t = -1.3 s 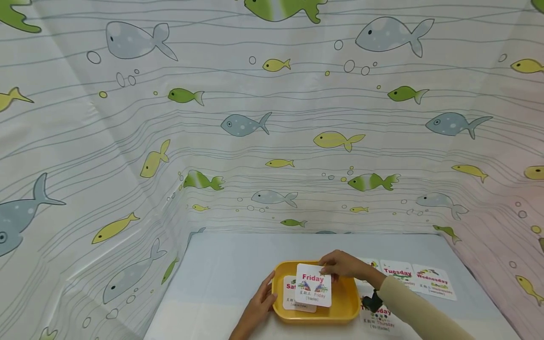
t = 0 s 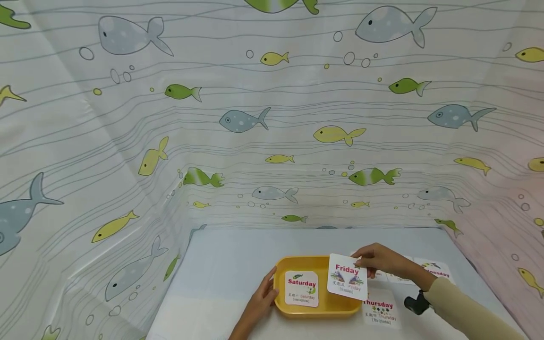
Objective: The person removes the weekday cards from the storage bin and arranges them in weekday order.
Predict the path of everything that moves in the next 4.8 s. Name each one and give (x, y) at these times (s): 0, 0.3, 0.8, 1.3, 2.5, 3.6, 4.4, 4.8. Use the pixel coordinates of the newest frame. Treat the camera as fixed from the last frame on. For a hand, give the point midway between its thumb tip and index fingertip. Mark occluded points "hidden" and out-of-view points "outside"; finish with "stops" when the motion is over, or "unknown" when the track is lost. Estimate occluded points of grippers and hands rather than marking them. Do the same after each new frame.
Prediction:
white Friday card: (347, 277) (360, 278) (382, 287) (398, 300) (417, 312) stops
right hand: (350, 264) (361, 264) (383, 272) (399, 284) (417, 298) (417, 302) (418, 304) (406, 296)

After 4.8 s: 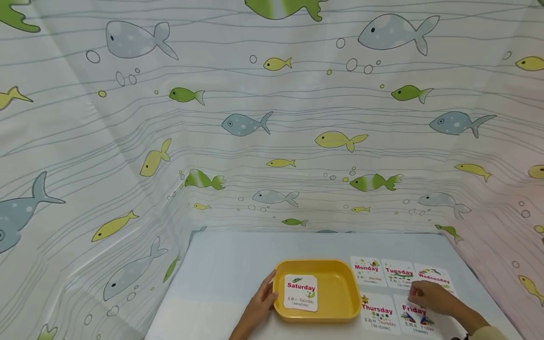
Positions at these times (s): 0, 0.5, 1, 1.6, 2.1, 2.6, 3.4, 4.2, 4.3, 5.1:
right hand: (406, 301) (391, 293) (369, 291) (353, 285) (329, 285) (310, 283) (298, 283) (299, 292) stops

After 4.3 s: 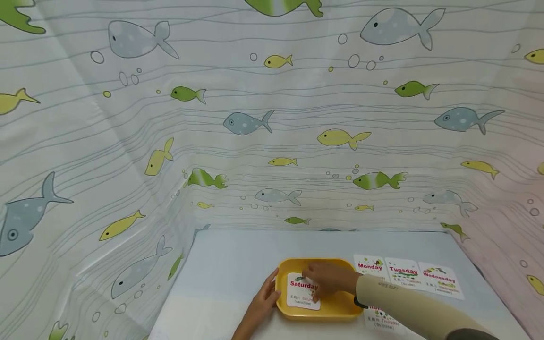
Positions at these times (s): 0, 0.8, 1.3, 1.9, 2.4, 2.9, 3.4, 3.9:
white Saturday card: (303, 291) (303, 291) (303, 294) (302, 288) (301, 291) (301, 291) (305, 285) (319, 280)
right hand: (303, 293) (301, 294) (303, 292) (302, 283) (299, 283) (299, 280) (305, 274) (318, 268)

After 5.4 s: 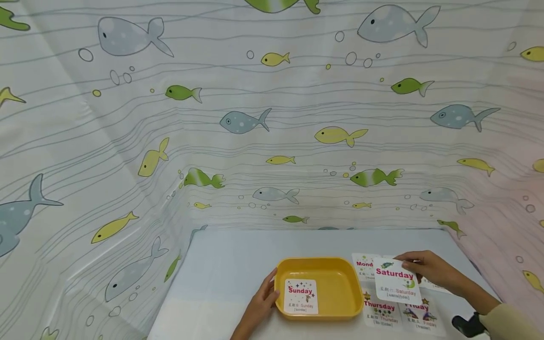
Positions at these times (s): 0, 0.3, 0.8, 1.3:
white Saturday card: (396, 281) (420, 290) (452, 309) (458, 314)
right hand: (393, 264) (419, 273) (449, 291) (453, 299)

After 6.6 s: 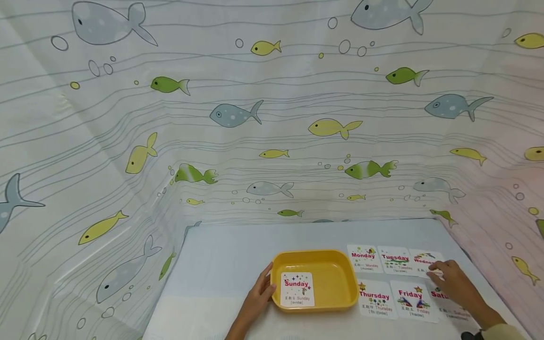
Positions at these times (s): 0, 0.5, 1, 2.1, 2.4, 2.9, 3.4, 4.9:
right hand: (427, 274) (393, 262) (360, 258) (313, 268) (309, 269) (300, 273) (293, 279) (298, 288)

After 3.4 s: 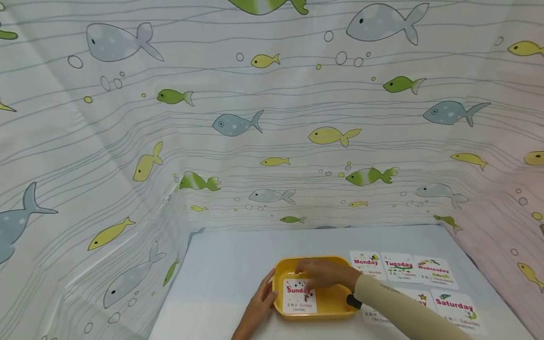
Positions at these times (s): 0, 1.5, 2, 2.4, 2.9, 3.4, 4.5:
white Sunday card: (299, 296) (299, 295) (300, 295) (300, 294) (305, 286) (317, 276) (379, 307)
right hand: (295, 284) (299, 294) (298, 289) (299, 283) (305, 273) (319, 263) (380, 289)

